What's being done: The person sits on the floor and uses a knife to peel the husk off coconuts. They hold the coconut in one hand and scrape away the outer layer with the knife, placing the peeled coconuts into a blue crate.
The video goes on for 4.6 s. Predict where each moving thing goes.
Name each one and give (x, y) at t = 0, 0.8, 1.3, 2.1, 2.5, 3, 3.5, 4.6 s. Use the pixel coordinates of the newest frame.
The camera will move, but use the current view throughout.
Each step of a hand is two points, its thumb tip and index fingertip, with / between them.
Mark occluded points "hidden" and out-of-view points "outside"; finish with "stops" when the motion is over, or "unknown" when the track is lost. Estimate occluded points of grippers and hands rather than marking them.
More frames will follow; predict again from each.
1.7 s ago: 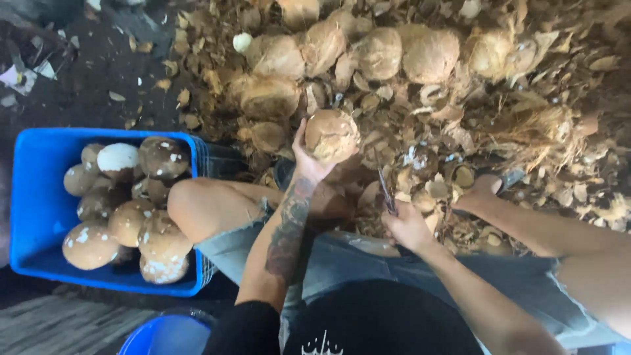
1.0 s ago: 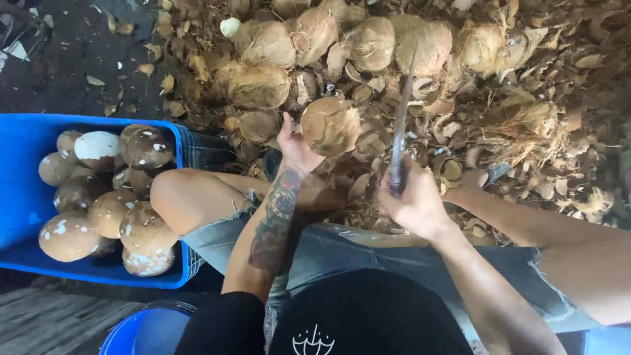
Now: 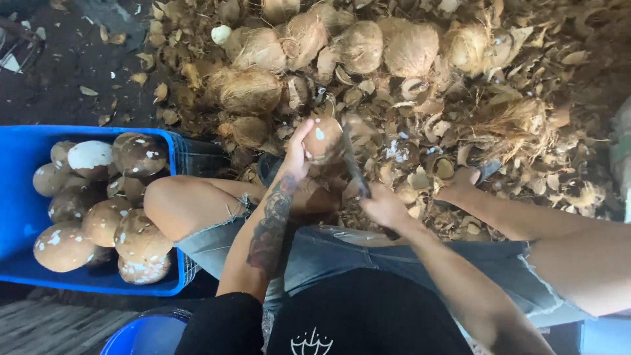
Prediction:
large dark-handled knife: (357, 176) (395, 155) (382, 178) (478, 207) (378, 164) (376, 177) (357, 183) (446, 142)
left hand: (312, 117)/(317, 121) (320, 128)/(331, 133) (286, 114)/(311, 104) (305, 121)/(320, 124) (303, 118)/(323, 122) (295, 116)/(310, 115) (313, 122)/(323, 125) (316, 118)/(324, 123)
right hand: (363, 206)/(363, 202) (380, 189)/(377, 192) (374, 193)/(375, 213) (377, 200)/(377, 200) (371, 204)/(375, 210) (367, 201)/(366, 206) (362, 211)/(363, 218) (403, 180)/(399, 179)

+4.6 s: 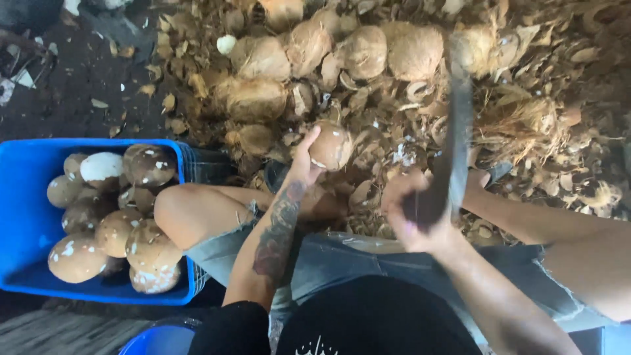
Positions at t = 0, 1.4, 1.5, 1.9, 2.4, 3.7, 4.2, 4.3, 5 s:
round brown coconut: (330, 146) (328, 149) (327, 145) (322, 141) (329, 159) (322, 150) (336, 154) (331, 153) (326, 143)
large dark-handled knife: (454, 143) (373, 190) (379, 184) (366, 183) (472, 123) (368, 187) (394, 153) (368, 179) (373, 175)
left hand: (320, 122)/(328, 126) (319, 132)/(320, 127) (312, 130)/(323, 127) (311, 131)/(320, 127) (311, 134)/(334, 134) (312, 124)/(323, 128) (324, 129)/(340, 139) (322, 128)/(333, 137) (312, 117)/(323, 121)
right hand: (411, 182)/(406, 181) (368, 208)/(373, 210) (374, 207)/(378, 210) (368, 204)/(368, 209) (406, 190)/(411, 191) (379, 211)/(374, 205) (385, 198)/(383, 190) (372, 206)/(374, 192) (371, 191)/(376, 188)

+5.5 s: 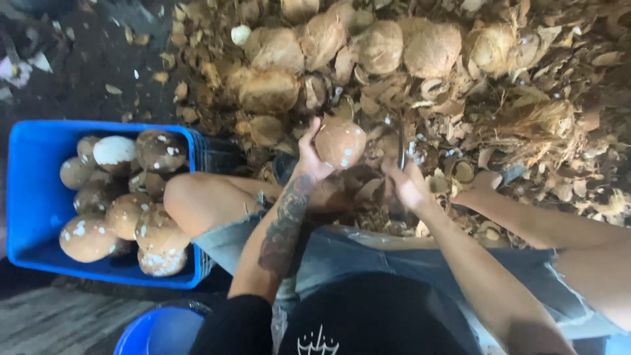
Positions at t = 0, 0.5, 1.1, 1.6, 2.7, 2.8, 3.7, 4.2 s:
round brown coconut: (340, 143) (349, 153) (352, 159) (348, 159) (344, 158) (345, 157) (341, 157) (341, 150)
large dark-handled knife: (401, 153) (361, 148) (406, 174) (356, 152) (357, 150) (358, 148) (360, 137) (356, 134)
left hand: (319, 121)/(342, 119) (342, 133)/(351, 135) (338, 132)/(355, 128) (344, 139)/(348, 136) (341, 138)/(343, 133) (343, 138)/(345, 131) (331, 137)/(340, 140) (340, 135)/(336, 127)
right hand: (386, 167)/(382, 167) (367, 172)/(371, 139) (405, 126)/(399, 135) (355, 164)/(360, 137) (356, 160)/(357, 138) (356, 156)/(357, 136) (374, 139)/(381, 137) (347, 137)/(349, 128)

